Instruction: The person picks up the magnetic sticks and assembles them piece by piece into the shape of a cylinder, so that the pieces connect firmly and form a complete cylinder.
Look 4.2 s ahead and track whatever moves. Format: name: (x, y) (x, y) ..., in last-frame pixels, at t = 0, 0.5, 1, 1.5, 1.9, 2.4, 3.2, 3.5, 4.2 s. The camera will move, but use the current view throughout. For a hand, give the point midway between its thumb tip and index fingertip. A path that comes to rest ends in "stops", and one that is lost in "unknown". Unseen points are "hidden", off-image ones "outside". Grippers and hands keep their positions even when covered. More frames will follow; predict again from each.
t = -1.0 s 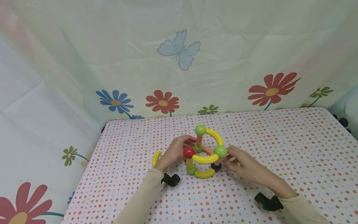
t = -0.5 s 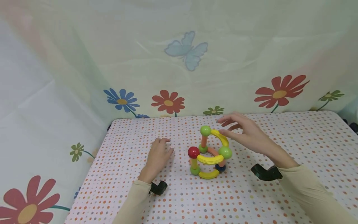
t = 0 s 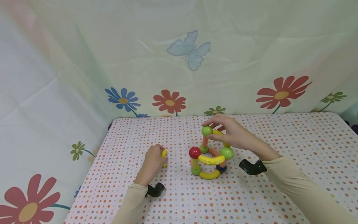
curved yellow magnetic stick: (164, 157) (172, 147) (191, 136) (192, 136) (192, 137) (192, 136) stops
left hand: (173, 154) (182, 144) (202, 135) (206, 134) (204, 133) (204, 133) (203, 132) (197, 151) (208, 169)
right hand: (214, 133) (212, 134) (213, 133) (213, 134) (215, 132) (202, 157) (213, 142) (241, 137) (227, 167)

